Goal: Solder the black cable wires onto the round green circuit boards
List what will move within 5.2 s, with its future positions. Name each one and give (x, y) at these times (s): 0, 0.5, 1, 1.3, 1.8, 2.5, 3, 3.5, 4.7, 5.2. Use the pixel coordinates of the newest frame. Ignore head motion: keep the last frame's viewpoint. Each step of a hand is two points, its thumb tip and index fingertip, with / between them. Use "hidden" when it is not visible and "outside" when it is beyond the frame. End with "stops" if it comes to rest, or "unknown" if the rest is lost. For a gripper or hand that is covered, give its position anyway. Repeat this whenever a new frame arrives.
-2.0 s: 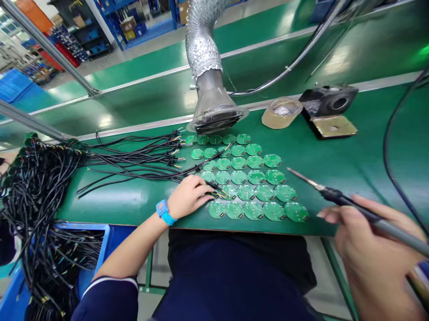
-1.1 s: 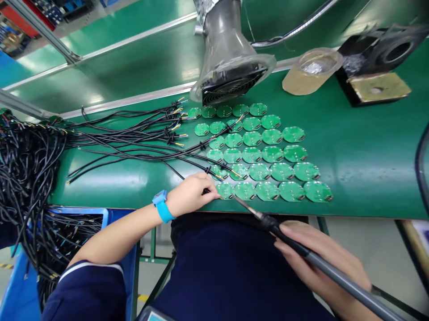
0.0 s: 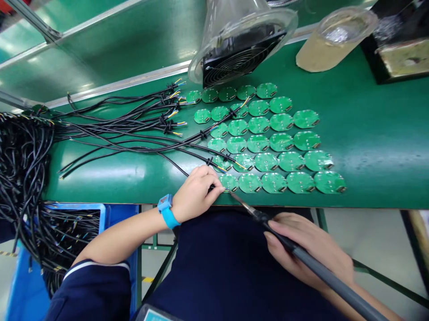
soldering iron: (295, 250) (292, 248) (301, 250) (285, 247) (274, 250) (307, 196) (307, 200) (305, 201) (375, 209) (387, 249)
black cable: (147, 147) (147, 147) (147, 147) (147, 147) (147, 147) (147, 147) (147, 147) (147, 147) (159, 149) (156, 150)
left hand: (223, 189)/(221, 192) (224, 188)/(220, 190) (222, 187)/(220, 190) (223, 186)/(221, 190) (222, 185)/(222, 190) (223, 184)/(221, 189) (222, 181)/(222, 188) (222, 181)/(222, 187) (226, 170)/(225, 164) (228, 172)/(226, 170)
right hand: (267, 231)/(263, 224) (265, 229)/(262, 223) (270, 230)/(269, 224) (258, 226)/(254, 220) (255, 228)/(249, 223) (278, 191)/(276, 187) (275, 194)/(275, 193) (274, 195)/(276, 192) (342, 195)/(340, 189) (331, 224)/(339, 218)

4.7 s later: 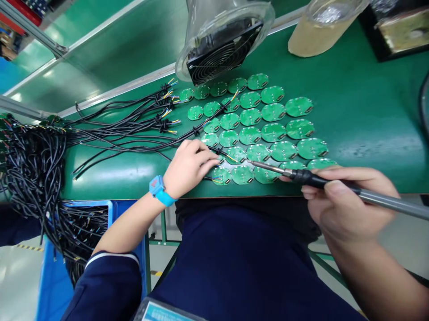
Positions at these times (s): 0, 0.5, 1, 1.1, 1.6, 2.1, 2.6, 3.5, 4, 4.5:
soldering iron: (355, 192) (367, 230) (323, 242) (317, 244) (312, 241) (321, 245) (292, 241) (309, 227) (341, 233) (381, 232)
black cable: (151, 148) (144, 149) (160, 156) (161, 156) (162, 158) (163, 159) stops
left hand: (217, 164)/(217, 158) (213, 164)/(213, 163) (240, 180)/(233, 187) (240, 180)/(233, 187) (240, 179)/(231, 184) (240, 179)/(230, 184) (240, 178)/(230, 185) (237, 177)/(232, 182) (236, 175)/(233, 179) (232, 165)/(237, 158)
right hand: (323, 180)/(324, 175) (316, 209)/(321, 203) unknown

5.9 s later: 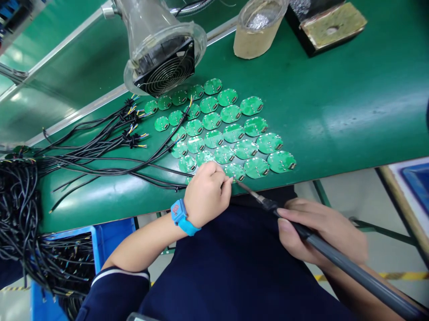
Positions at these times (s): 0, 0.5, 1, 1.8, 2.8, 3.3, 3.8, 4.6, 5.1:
soldering iron: (310, 236) (308, 233) (296, 237) (295, 227) (352, 214) (377, 232) (375, 238) (351, 232) (359, 235)
black cable: (154, 166) (154, 166) (154, 166) (152, 167) (156, 179) stops
black cable: (117, 171) (117, 171) (117, 171) (117, 171) (113, 172) (136, 161) (138, 164) (143, 167) (145, 166)
left hand: (231, 179)/(230, 186) (231, 179)/(229, 188) (230, 177)/(228, 186) (227, 176)/(228, 182) (173, 147)/(173, 148) (222, 154)/(219, 152) (255, 173)/(251, 173) (255, 173)/(248, 178) (255, 174)/(250, 178)
right hand: (278, 216)/(272, 215) (276, 211)/(273, 209) (267, 217)/(264, 213) (270, 206)/(264, 204) (312, 188)/(309, 198) (328, 206)/(332, 203) (331, 212)/(328, 210) (312, 208)/(308, 205) (316, 210)/(317, 207)

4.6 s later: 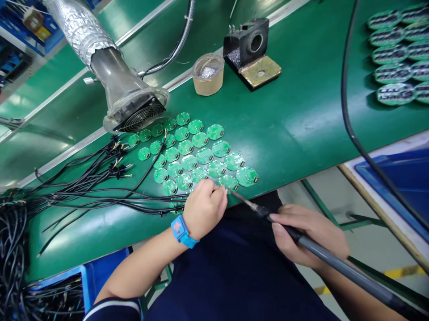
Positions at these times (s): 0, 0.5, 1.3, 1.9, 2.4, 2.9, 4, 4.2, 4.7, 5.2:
soldering iron: (300, 238) (304, 240) (288, 243) (298, 228) (305, 229) (332, 196) (349, 235) (338, 231) (333, 236) (330, 232)
black cable: (117, 201) (117, 201) (117, 201) (117, 201) (117, 201) (115, 205) (133, 196) stops
left hand: (226, 191)/(223, 196) (227, 192)/(225, 195) (226, 188)/(224, 197) (225, 188)/(225, 194) (222, 186)/(222, 193) (189, 149)/(182, 150) (248, 183)/(246, 188) stops
right hand: (272, 219)/(267, 217) (275, 221)/(271, 219) (264, 222)/(259, 220) (272, 211)/(268, 210) (277, 211)/(274, 208) (300, 184)/(301, 188) (312, 215)/(313, 213) (303, 212)/(303, 210) (300, 215)/(298, 213) (297, 212)/(296, 210)

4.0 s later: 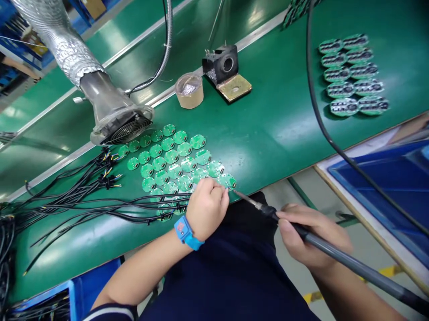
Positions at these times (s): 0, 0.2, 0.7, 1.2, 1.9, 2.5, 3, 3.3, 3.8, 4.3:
soldering iron: (306, 235) (298, 231) (293, 236) (290, 232) (301, 230) (285, 226) (297, 227) (328, 201) (222, 114) (241, 178)
black cable: (104, 211) (104, 211) (104, 211) (104, 211) (104, 211) (104, 211) (104, 211) (104, 211) (104, 211) (86, 222)
black cable: (121, 215) (121, 215) (121, 215) (121, 215) (121, 215) (121, 215) (121, 215) (121, 215) (121, 215) (103, 220)
black cable: (134, 218) (134, 218) (134, 218) (134, 218) (134, 218) (134, 218) (134, 218) (134, 218) (134, 218) (120, 218)
black cable: (127, 202) (127, 202) (127, 202) (127, 202) (127, 202) (127, 202) (127, 202) (127, 202) (127, 202) (134, 211)
black cable: (121, 206) (123, 206) (124, 205) (123, 204) (123, 204) (124, 204) (121, 207) (109, 211) (88, 223) (106, 221)
left hand: (227, 189)/(226, 194) (227, 189)/(225, 195) (226, 189)/(225, 195) (225, 189)/(224, 196) (224, 187)/(223, 193) (223, 186)/(224, 191) (223, 186)/(222, 191) (222, 186)/(222, 191) (171, 197)/(172, 190) (157, 227)/(145, 217)
right hand: (279, 218)/(277, 215) (272, 215)/(270, 213) (269, 218)/(265, 216) (266, 215)/(264, 214) (274, 212)/(273, 207) (261, 210)/(258, 207) (269, 210)/(267, 205) (298, 183)/(296, 182) (198, 106)/(202, 100) (224, 199)/(229, 182)

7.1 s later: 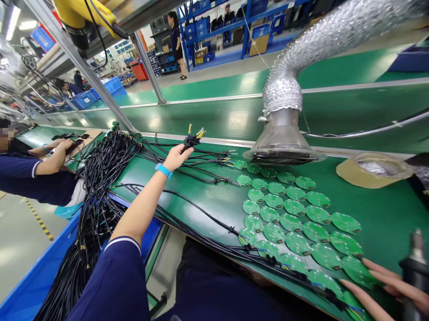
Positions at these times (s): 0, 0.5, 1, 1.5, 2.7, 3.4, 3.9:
soldering iron: hidden (421, 302) (418, 298) (410, 307) (309, 286) (297, 288) (299, 287)
bunch of black cables: (158, 157) (192, 172) (199, 175) (208, 178) stops
left hand: (194, 146)/(189, 152) (239, 191)/(248, 176) (271, 207)/(270, 202) (260, 223)/(255, 223) (249, 227)/(245, 227) stops

